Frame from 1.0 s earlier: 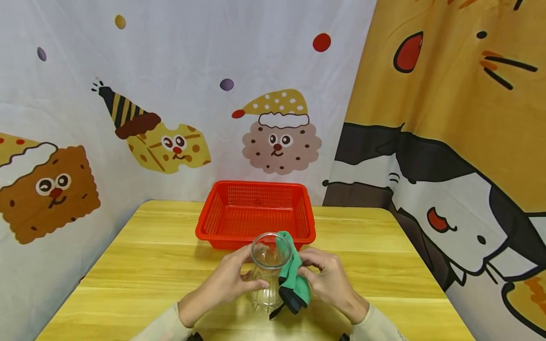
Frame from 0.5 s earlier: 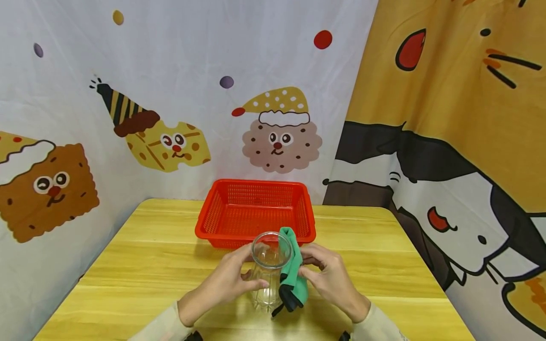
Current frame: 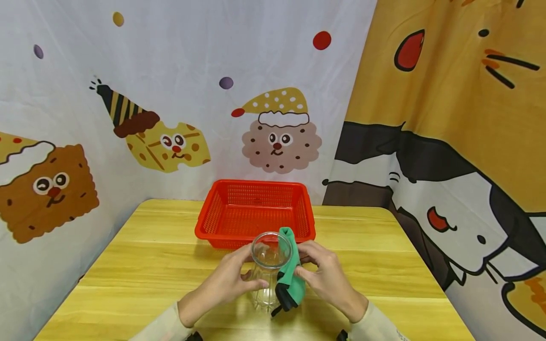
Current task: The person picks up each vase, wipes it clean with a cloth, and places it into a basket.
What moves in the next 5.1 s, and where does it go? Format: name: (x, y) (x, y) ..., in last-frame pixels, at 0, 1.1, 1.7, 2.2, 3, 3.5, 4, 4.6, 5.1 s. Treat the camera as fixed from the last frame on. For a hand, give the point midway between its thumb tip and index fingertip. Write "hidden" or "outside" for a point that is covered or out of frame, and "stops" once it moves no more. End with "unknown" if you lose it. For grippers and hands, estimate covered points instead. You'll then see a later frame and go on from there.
green cloth with black trim: (290, 271) (292, 278) (294, 285) (295, 287) (295, 288) (294, 286) (292, 277) (292, 269) (294, 265)
right hand: (291, 260) (292, 276) (294, 282) (293, 287) (299, 284) (297, 282) (292, 271) (293, 263) (298, 261)

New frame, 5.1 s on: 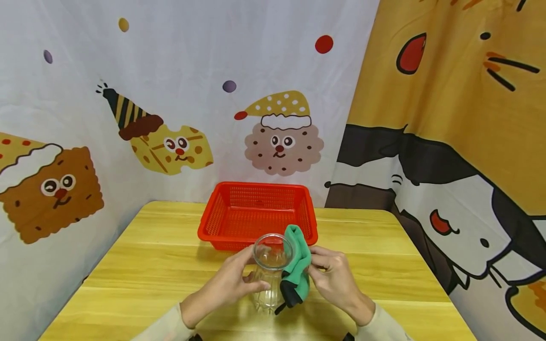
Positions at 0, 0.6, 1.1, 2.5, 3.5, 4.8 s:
green cloth with black trim: (296, 267) (300, 266) (303, 267) (296, 268) (295, 274) (298, 288)
right hand: (300, 263) (305, 263) (308, 264) (300, 262) (296, 267) (301, 285)

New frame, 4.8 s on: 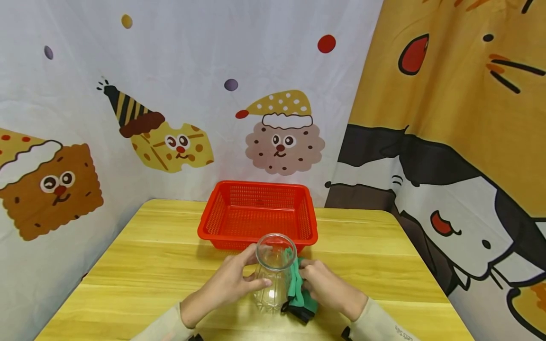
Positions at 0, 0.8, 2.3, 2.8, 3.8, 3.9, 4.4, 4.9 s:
green cloth with black trim: (299, 288) (300, 288) (296, 274) (298, 270) (297, 270) (297, 270) (296, 272) (296, 276)
right hand: (301, 285) (302, 285) (297, 270) (300, 264) (296, 262) (295, 262) (295, 264) (296, 271)

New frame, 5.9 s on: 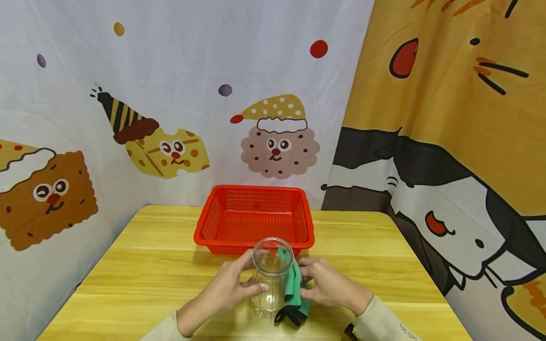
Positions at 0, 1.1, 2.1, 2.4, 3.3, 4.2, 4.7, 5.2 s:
green cloth with black trim: (294, 288) (295, 290) (293, 286) (293, 283) (295, 277) stops
right hand: (293, 291) (294, 291) (292, 279) (293, 277) (295, 271) stops

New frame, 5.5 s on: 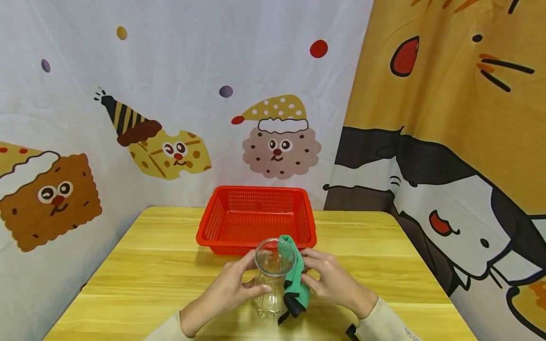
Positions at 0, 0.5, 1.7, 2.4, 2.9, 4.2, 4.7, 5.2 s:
green cloth with black trim: (295, 278) (295, 281) (297, 289) stops
right hand: (297, 273) (296, 277) (299, 286) (300, 290) (299, 291) (301, 290) (297, 289) (296, 286)

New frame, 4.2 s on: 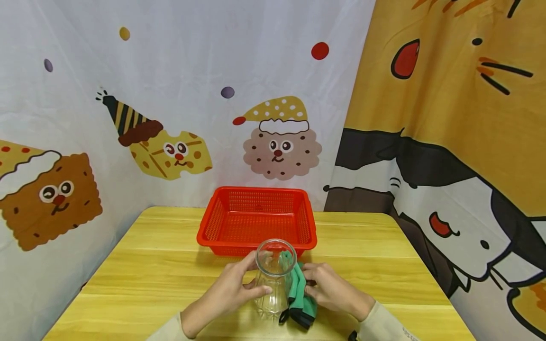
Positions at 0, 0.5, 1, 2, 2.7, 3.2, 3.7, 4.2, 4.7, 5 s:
green cloth with black trim: (299, 291) (299, 291) (298, 290) (297, 288) (296, 287) (296, 285) (295, 283) stops
right hand: (301, 291) (298, 289) (297, 286) (296, 281) (296, 279) stops

